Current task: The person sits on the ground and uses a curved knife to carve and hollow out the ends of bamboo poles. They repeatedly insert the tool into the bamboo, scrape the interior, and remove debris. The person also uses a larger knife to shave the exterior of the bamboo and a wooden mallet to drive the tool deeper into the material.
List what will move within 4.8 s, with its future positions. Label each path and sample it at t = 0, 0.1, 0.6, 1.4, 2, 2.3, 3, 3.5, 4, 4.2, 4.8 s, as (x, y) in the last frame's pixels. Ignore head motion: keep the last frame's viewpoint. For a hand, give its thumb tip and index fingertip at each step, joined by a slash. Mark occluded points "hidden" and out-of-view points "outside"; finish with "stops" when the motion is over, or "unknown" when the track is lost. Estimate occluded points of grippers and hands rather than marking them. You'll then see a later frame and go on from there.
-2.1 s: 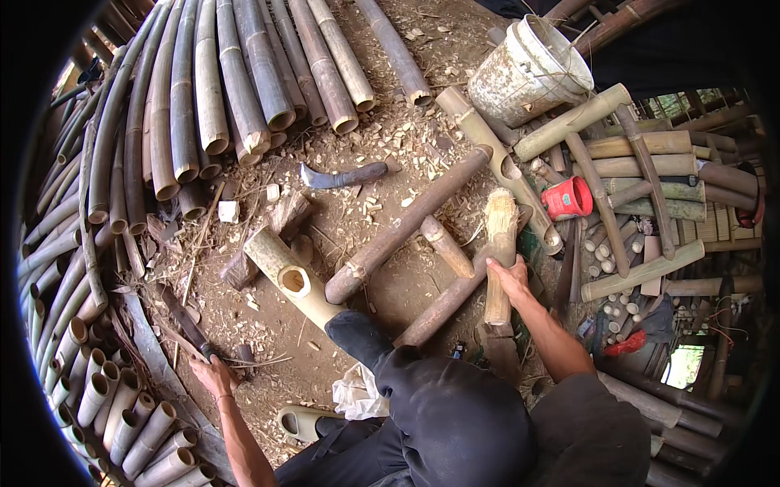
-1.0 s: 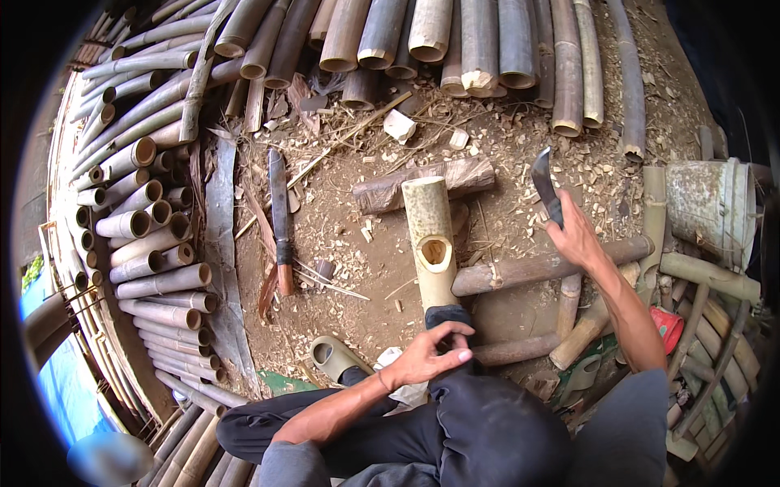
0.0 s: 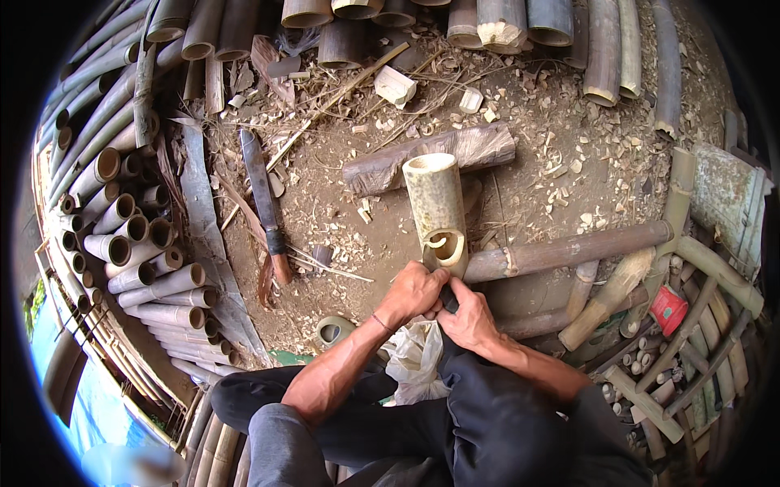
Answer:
curved carving knife with dark handle: (447, 296) (456, 293) (498, 232) (402, 291) (399, 298) (455, 305) (444, 303) (408, 275) (442, 242) (430, 302) (487, 258)
left hand: (449, 272)/(438, 303) (461, 272)/(455, 302) (441, 247)/(456, 257) (390, 324)/(379, 304) (362, 309)/(367, 290) (449, 342)/(434, 318) (431, 340)/(422, 321) (404, 305)/(390, 290) (415, 244)/(403, 241) (429, 343)/(401, 325) (476, 248)/(492, 262)
right hand: (434, 309)/(445, 290) (454, 304)/(461, 284) (475, 269)/(478, 259) (406, 271)/(396, 295) (431, 282)/(411, 281) (450, 279)/(443, 291) (446, 277)/(436, 290) (405, 273)/(400, 279) (458, 240)/(437, 238) (430, 304)/(422, 290) (496, 276)/(495, 259)

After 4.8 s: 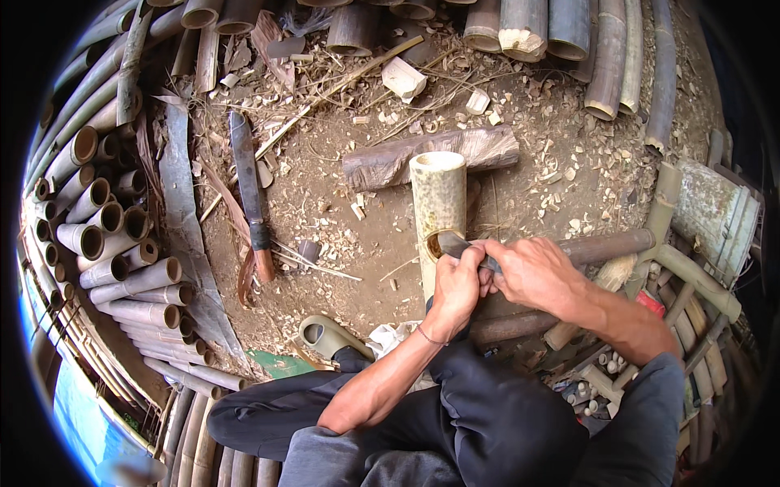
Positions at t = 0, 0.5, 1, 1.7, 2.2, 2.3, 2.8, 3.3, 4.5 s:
curved carving knife with dark handle: (485, 257) (495, 268) (491, 219) (433, 288) (512, 281) (490, 295) (453, 289) (500, 211) (438, 305)
left hand: (474, 247)/(490, 262) (477, 250)/(487, 268) (438, 237)/(464, 234) (433, 262)/(432, 285) (476, 264)/(500, 262) (469, 268)/(487, 277) (457, 264)/(458, 283) (442, 234)/(460, 245) (425, 346)/(414, 309)
right hand: (494, 276)/(493, 258) (494, 276)/(494, 260) (476, 250)/(473, 238) (429, 300)/(439, 282) (502, 298)/(501, 275) (493, 306)/(492, 282) (455, 302)/(460, 275) (472, 248)/(473, 238) (437, 285)/(428, 299)

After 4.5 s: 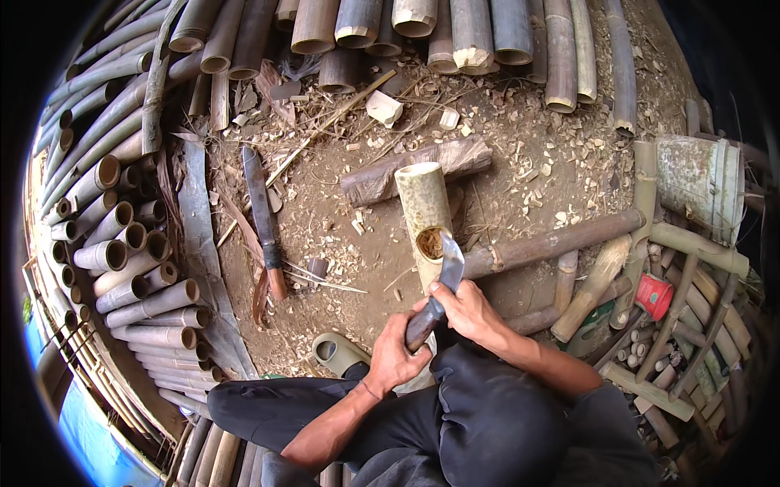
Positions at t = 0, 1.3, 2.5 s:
curved carving knife with dark handle: (436, 301) (514, 153) (542, 180)
left hand: (430, 344)/(416, 312) (365, 318)/(362, 297) (386, 263)/(383, 235)
right hand: (433, 281)/(428, 298) (511, 140)/(531, 151) (543, 421)/(533, 397)

